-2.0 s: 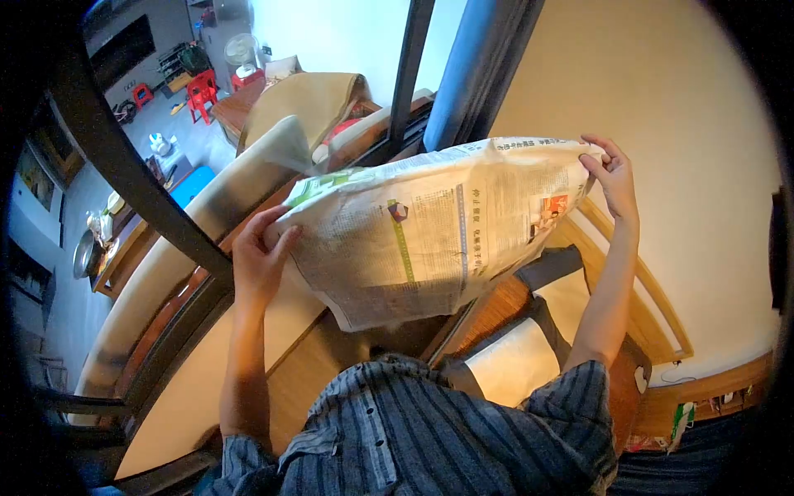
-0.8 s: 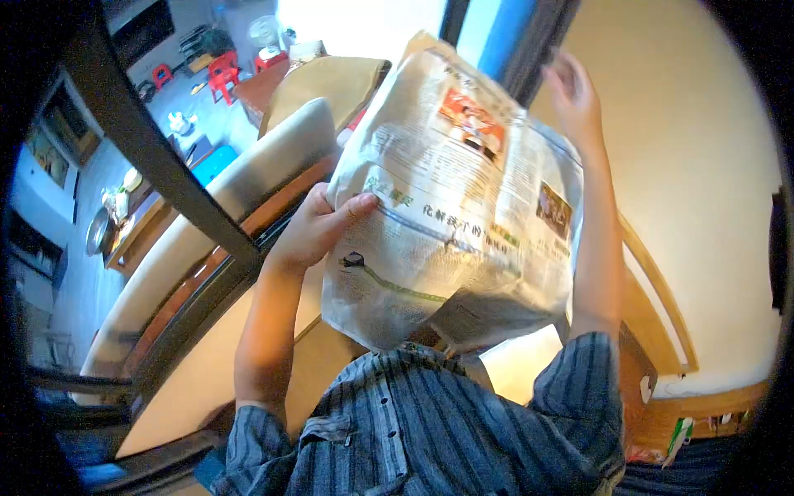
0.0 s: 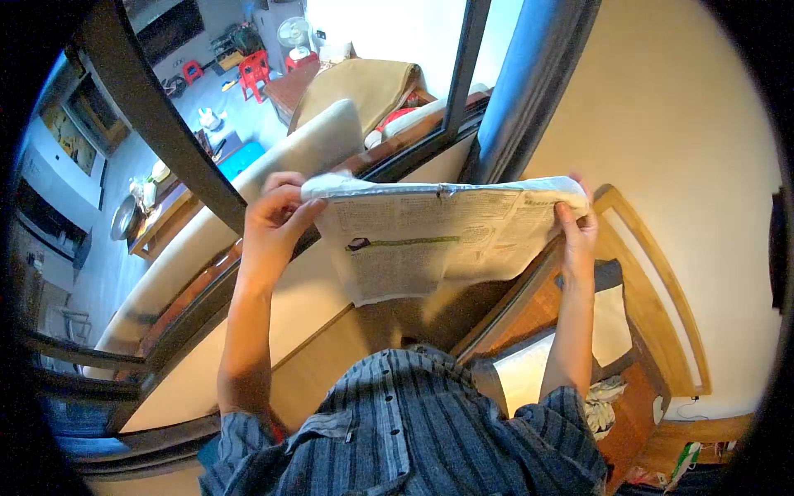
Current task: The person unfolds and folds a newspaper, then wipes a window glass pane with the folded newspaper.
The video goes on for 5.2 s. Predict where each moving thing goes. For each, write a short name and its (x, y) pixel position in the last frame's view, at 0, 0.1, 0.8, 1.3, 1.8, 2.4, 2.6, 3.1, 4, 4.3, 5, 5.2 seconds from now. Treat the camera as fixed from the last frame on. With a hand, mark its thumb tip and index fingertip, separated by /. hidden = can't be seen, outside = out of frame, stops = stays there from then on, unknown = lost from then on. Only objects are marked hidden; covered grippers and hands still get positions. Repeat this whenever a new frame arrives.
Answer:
printed newspaper: (440, 233) (439, 227) (419, 203) (406, 189) (388, 216) (336, 164) (336, 58) (255, 57) hidden hidden outside outside
left hand: (315, 195)/(316, 195) (306, 188)/(307, 185) (309, 157)/(279, 131) (472, 269)/(491, 229) (318, 245)/(315, 231) (223, 191)/(226, 126) (275, 195)/(279, 135) (283, 79)/(270, 79) unknown
right hand: (558, 203)/(565, 183) (572, 201)/(579, 179) (538, 172)/(568, 150) (511, 211)/(486, 183) (487, 213)/(478, 164) (435, 107)/(432, 104) (444, 38)/(432, 33) (382, 45)/outside unknown

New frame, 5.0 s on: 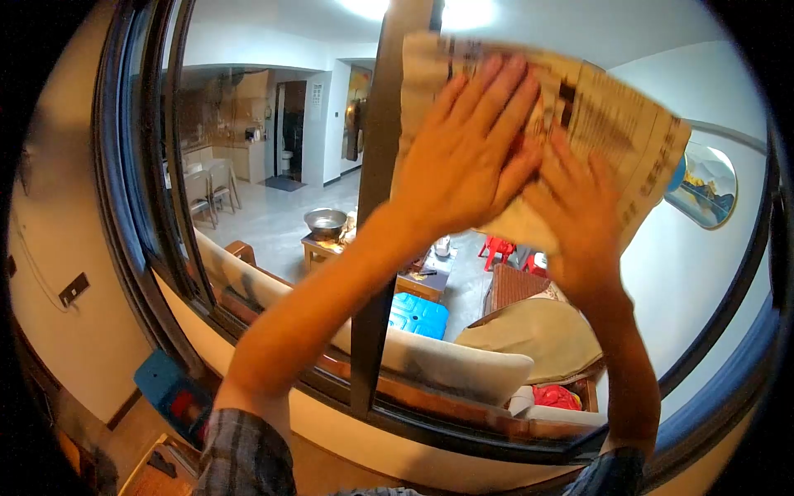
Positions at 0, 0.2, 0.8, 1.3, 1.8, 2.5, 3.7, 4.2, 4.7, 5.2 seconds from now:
printed newspaper: (536, 143) (517, 209) (589, 196) (602, 27) (544, 149) (461, 350) hidden (610, 159) (535, 308) (478, 420)
left hand: (533, 155)/(533, 82) (511, 226)/(510, 155) (562, 184)/(567, 89) outside (515, 136)/(495, 63) (446, 344)/(430, 306) unknown
right hand: (546, 229)/(531, 194) (517, 280)/(509, 255) (563, 275)/(554, 228) (570, 44)/(552, 2) (535, 235)/(517, 189) (460, 386)/(449, 366) unknown

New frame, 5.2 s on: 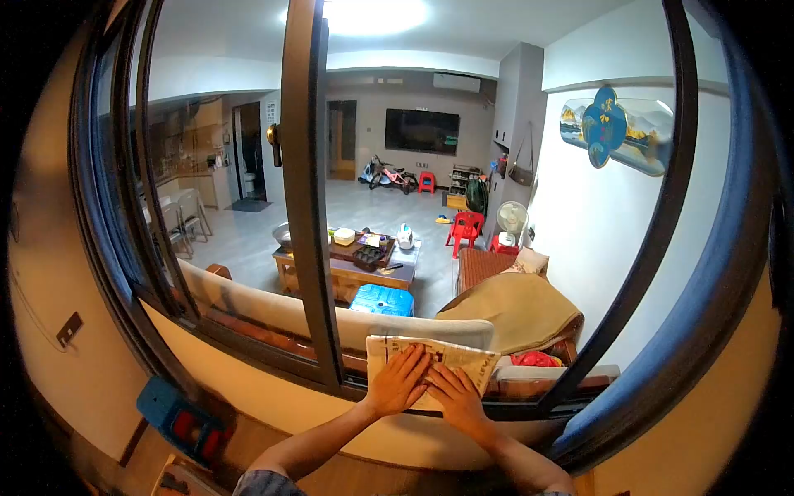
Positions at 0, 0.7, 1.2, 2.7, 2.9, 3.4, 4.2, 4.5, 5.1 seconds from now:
printed newspaper: (431, 370) (544, 15) (531, 54) outside outside (413, 39) (424, 101) outside (418, 29)
left hand: (427, 384)/(427, 355) outside (507, 37)/outside outside outside (394, 45)/(377, 10) (404, 101)/(399, 52) outside (403, 21)/outside
right hand: (441, 397)/(433, 386) (538, 29)/outside (529, 84)/(515, 51) outside outside (440, 91)/(408, 53) (441, 158)/(413, 122) (431, 15)/outside (451, 72)/(417, 36)

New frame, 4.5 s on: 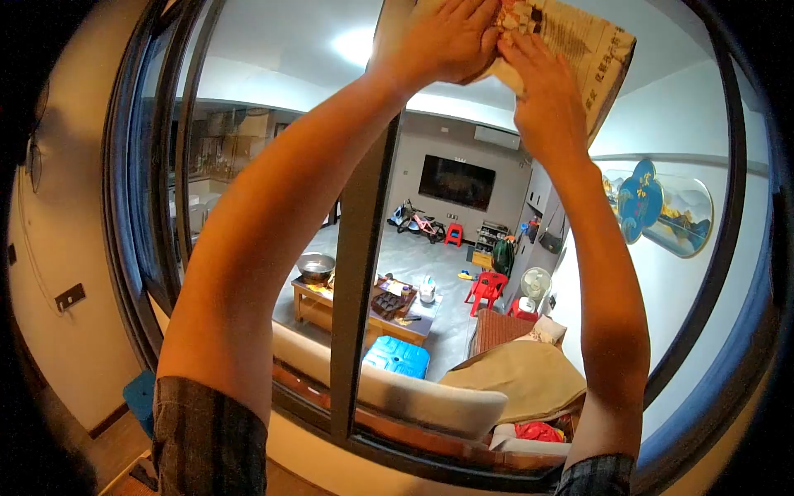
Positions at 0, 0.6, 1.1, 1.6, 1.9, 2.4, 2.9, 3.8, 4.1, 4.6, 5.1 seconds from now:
printed newspaper: (511, 43) (515, 103) (505, 7) (520, 82) (499, 17) (510, 181) (478, 407) hidden hidden (593, 306) (551, 396)
left hand: (500, 29)/outside (500, 90)/(492, 44) outside (494, 66)/(492, 29) (481, 6)/outside (488, 166)/(488, 113) (445, 421)/(455, 387) unknown
right hand: (526, 87)/(504, 45) (540, 160)/(514, 112) (520, 53)/(503, 15) (533, 135)/(509, 91) (516, 59)/(492, 25) (518, 248)/(495, 205) (473, 434)/(459, 412) unknown

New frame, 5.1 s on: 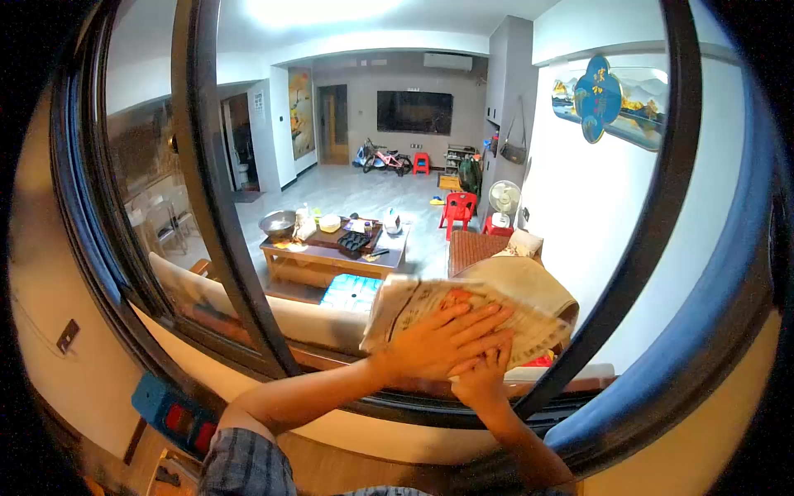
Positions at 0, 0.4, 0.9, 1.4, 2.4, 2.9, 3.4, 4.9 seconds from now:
printed newspaper: (462, 320) (463, 364) hidden hidden (505, 370) (458, 447) (417, 447) (574, 214)
left hand: (472, 368)/(503, 330) (488, 402)/(519, 361) unknown
right hand: (450, 368)/(460, 341) (464, 393)/(467, 372) unknown

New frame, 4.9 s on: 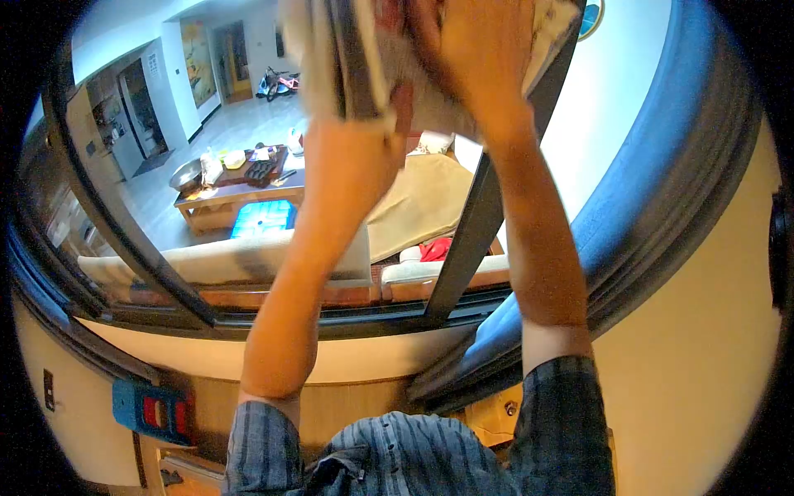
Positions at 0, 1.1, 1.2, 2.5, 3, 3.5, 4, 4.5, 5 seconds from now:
printed newspaper: (416, 50) (374, 310) (373, 310) (192, 13) (220, 195) (279, 337) (335, 277) (392, 212) (382, 284)
left hand: (407, 107)/(383, 99) (391, 329)/(384, 317) (387, 336)/(380, 326) (204, 59)/(216, 95) (233, 240)/(248, 256) (296, 368)/(301, 376) (368, 344)/(370, 340) (406, 242)/(400, 246) (399, 322)/(390, 311)
right hand: outside (388, 302)/(398, 280) (389, 308)/(399, 283) (181, 7)/outside (206, 211)/(174, 174) (283, 349)/(259, 322) (343, 297)/(322, 235) (403, 168)/(393, 141) (389, 275)/(380, 260)

